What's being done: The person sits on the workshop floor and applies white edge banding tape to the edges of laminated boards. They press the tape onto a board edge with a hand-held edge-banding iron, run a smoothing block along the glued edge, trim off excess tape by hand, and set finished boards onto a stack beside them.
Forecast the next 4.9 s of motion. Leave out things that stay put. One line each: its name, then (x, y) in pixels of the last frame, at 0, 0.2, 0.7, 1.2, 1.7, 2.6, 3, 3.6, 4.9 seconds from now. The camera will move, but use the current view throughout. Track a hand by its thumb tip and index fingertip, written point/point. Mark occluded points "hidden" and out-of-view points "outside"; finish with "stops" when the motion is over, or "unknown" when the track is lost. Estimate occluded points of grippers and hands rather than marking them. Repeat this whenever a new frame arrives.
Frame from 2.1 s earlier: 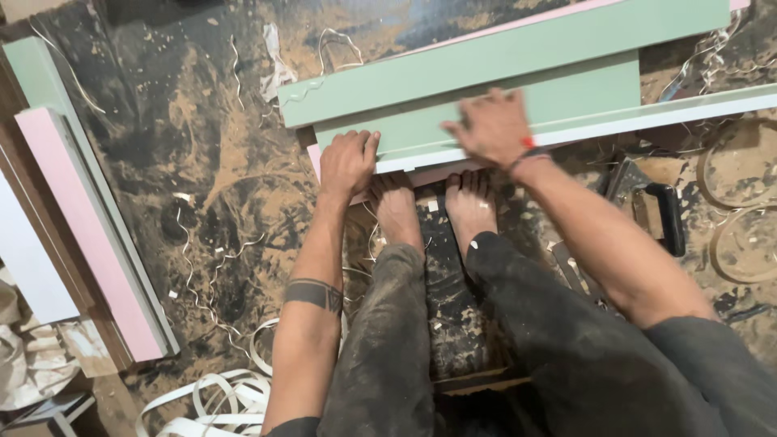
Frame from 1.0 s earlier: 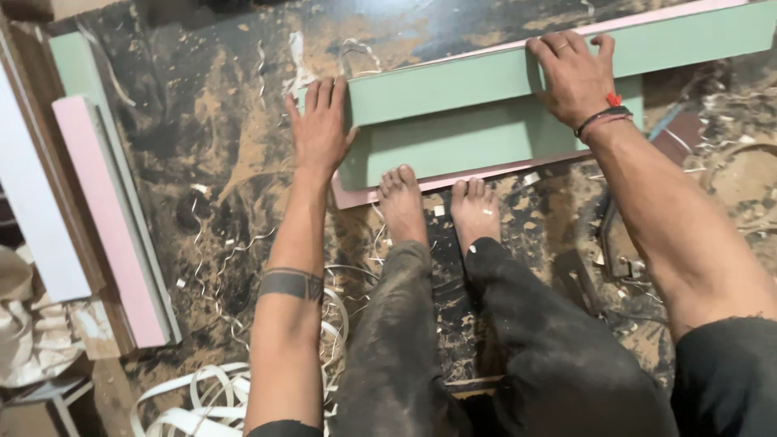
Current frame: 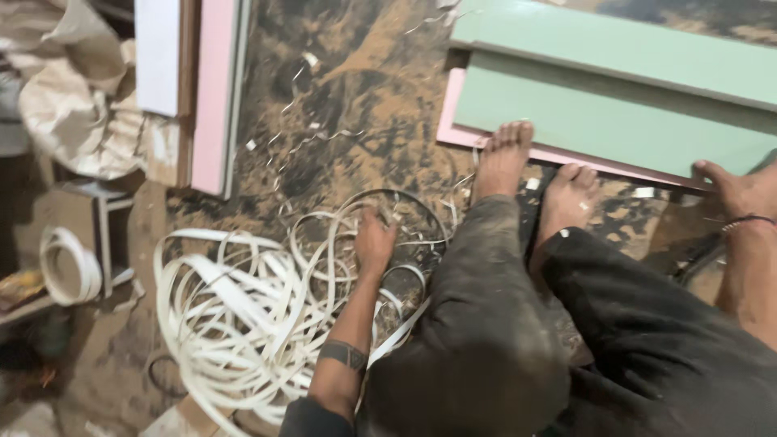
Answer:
wide green laminated board: (619, 121) (639, 122) (576, 116) (551, 119) (572, 110) outside outside hidden outside
white edge banding tape: (255, 310) (259, 309) (242, 308) (237, 324) (227, 341) (244, 332) hidden hidden hidden
left hand: (393, 220)/(375, 212) (393, 208)/(385, 197) (339, 158)/(326, 148) (335, 204)/(320, 186) (294, 153)/(273, 130) (410, 183)/(407, 169) (599, 169)/(634, 57) outside outside
right hand: (682, 178)/(759, 148) (683, 181)/(767, 150) (666, 179)/(710, 137) (551, 116)/(540, 95) (517, 99)/(514, 86) outside outside unknown

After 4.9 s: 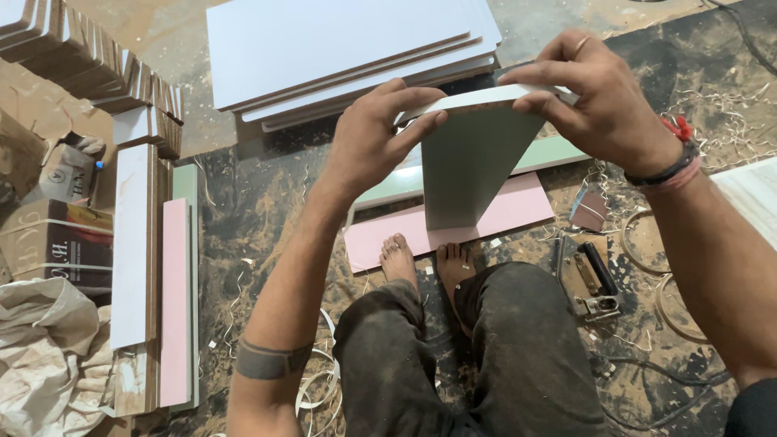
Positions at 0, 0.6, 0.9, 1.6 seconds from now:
wide green laminated board: (470, 160) (473, 166) (472, 164) (483, 169)
left hand: (440, 118)/(438, 98) (438, 125)/(429, 111) (442, 122)/(459, 95) (462, 127)/(461, 118)
right hand: (517, 105)/(507, 80) (518, 112)/(514, 90) (520, 110)/(512, 88) (590, 192)/(606, 188)

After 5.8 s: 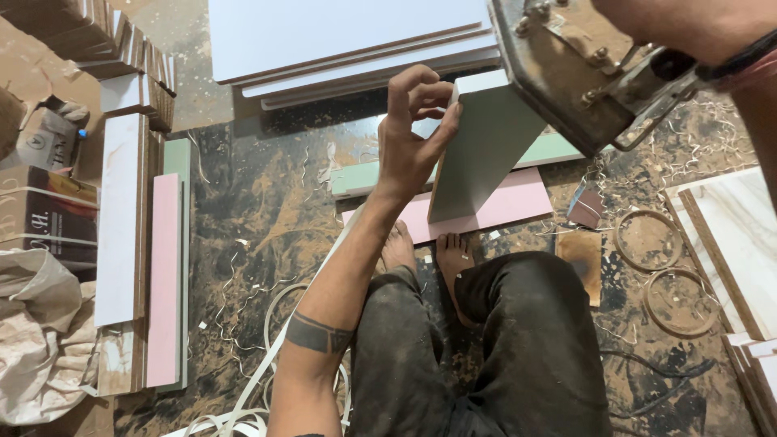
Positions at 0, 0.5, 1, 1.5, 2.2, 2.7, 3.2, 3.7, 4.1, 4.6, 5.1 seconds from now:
wide green laminated board: (480, 148) (468, 174) (496, 141) (499, 145) (475, 151) (442, 147) (468, 173) (443, 156) (481, 166) (431, 165) (472, 176)
white edge banding tape: (267, 364) (263, 369) (269, 358) (488, 101) (517, 87) (304, 327) (302, 330) (345, 237) (296, 333) (278, 352) (322, 358)
metal iron with black handle: hidden hidden (655, 88) (572, 265) stops
left hand: (458, 107)/(431, 75) (452, 111)/(416, 91) (452, 115)/(452, 90) (451, 119)/(442, 109) (514, 53)/(506, 12) (705, 116)/(679, 43) (523, 147)/(521, 29) (666, 200)/(691, 111) (495, 144)/(469, 48) (584, 197)/(595, 121) (501, 148)/(498, 51)

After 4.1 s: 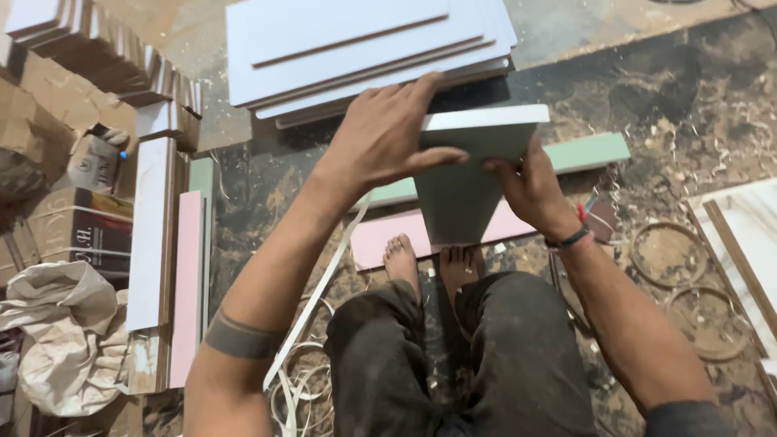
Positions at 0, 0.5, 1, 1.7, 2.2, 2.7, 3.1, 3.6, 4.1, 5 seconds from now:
wide green laminated board: (464, 185) (425, 181) (454, 195) (464, 189) (464, 188) (459, 200) (461, 198) (455, 190) (464, 172) (563, 192)
white edge banding tape: (289, 346) (275, 363) (312, 371) (513, 117) (516, 115) (508, 118) (517, 118) (264, 353) (270, 362) (264, 420)
left hand: (470, 164)/(443, 71) (573, 214)/(586, 135) (478, 168)/(467, 74) (493, 154)/(483, 78) (499, 147)/(483, 81) (500, 150)/(486, 82) (499, 151)/(487, 82) (490, 140)/(447, 59) (453, 211)/(444, 181) (429, 234)/(430, 218)
right hand: (492, 163)/(499, 132) (486, 191)/(483, 162) (490, 168)/(489, 139) (553, 106)/(552, 120) (559, 108)/(558, 117) (539, 108)/(562, 108) (548, 107)/(542, 112) (542, 91)/(540, 84) (480, 159)/(478, 105) (448, 263)/(451, 251)

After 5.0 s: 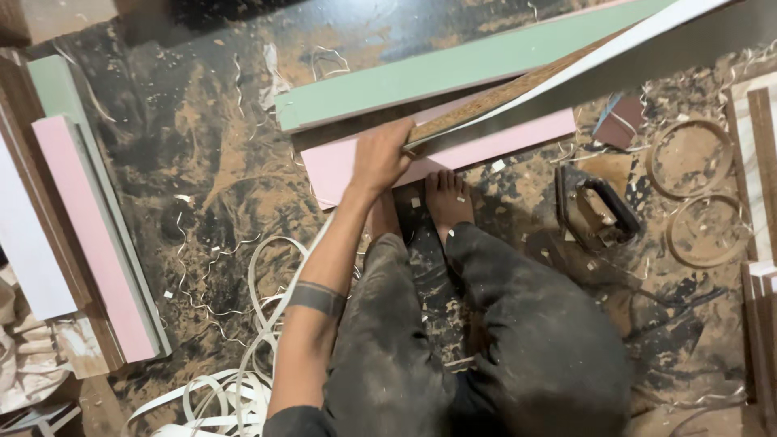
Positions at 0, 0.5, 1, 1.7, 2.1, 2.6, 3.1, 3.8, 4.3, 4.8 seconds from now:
wide green laminated board: (595, 79) (479, 132) (442, 145) (413, 156) (391, 162) (415, 140) (420, 138) (406, 151) (401, 147) (411, 141)
white edge banding tape: (249, 370) (223, 396) (283, 383) (248, 368) (244, 371) (245, 363) (245, 355) (242, 385) (242, 387) (243, 370)
metal iron with black handle: (597, 210) (597, 210) (597, 210) (597, 210) (597, 210) (595, 211) (612, 107) (495, 120) (580, 89) (466, 128)
left hand: (412, 147)/(412, 125) (354, 167)/(352, 150) (311, 171)/(310, 157) (429, 157)/(426, 129) (428, 157)/(424, 142) (427, 146)/(418, 133) (428, 144)/(419, 131) (427, 146)/(420, 134) (430, 144)/(421, 133) (425, 146)/(415, 134)
right hand: (434, 179)/(438, 164) (556, 106)/(563, 74) (559, 111)/(561, 99) (531, 138)/(533, 124) (517, 125)/(519, 112) (604, 171)/(604, 185) (665, 33)/(628, 83) (495, 62)/(510, 84) (603, 10)/(601, 33) (458, 79)/(470, 88)

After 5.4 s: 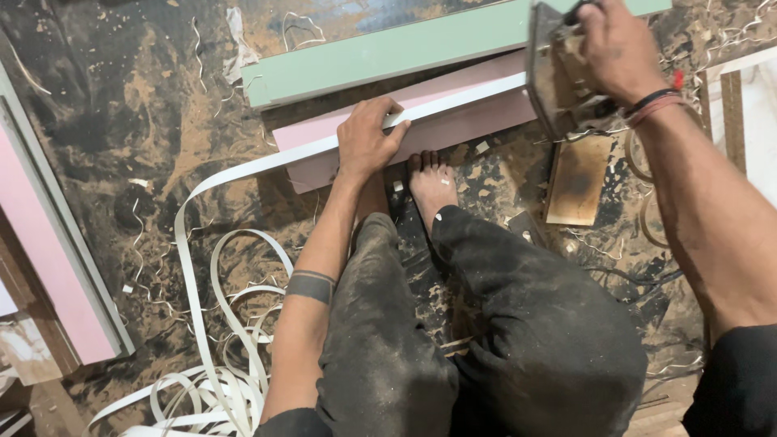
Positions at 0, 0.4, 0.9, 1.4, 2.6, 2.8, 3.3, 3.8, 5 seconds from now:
wide green laminated board: (382, 125) (387, 122) (395, 112) (397, 116) (404, 112) (402, 109) (395, 109) (392, 116) (376, 123)
white edge banding tape: (212, 388) (196, 417) outside (195, 414) (196, 416) (200, 413) (187, 433) (188, 415) (193, 407)
metal iron with black handle: (571, 73) (440, 98) (386, 110) (577, 51) (569, 47) (598, 42) (379, 118) (474, 84) (408, 110)
left hand: (407, 124)/(395, 111) (372, 135)/(365, 120) (333, 140)/(323, 127) (329, 141)/(319, 131) (332, 139)/(322, 126) (332, 137)/(322, 124) (329, 140)/(318, 128) (328, 143)/(318, 131) (323, 147)/(313, 135)
right hand: (584, 5)/(578, 10) (428, 49)/(448, 51) (365, 72)/(379, 75) outside outside outside (363, 79)/(376, 70) (464, 50)/(468, 39) (388, 83)/(398, 76)

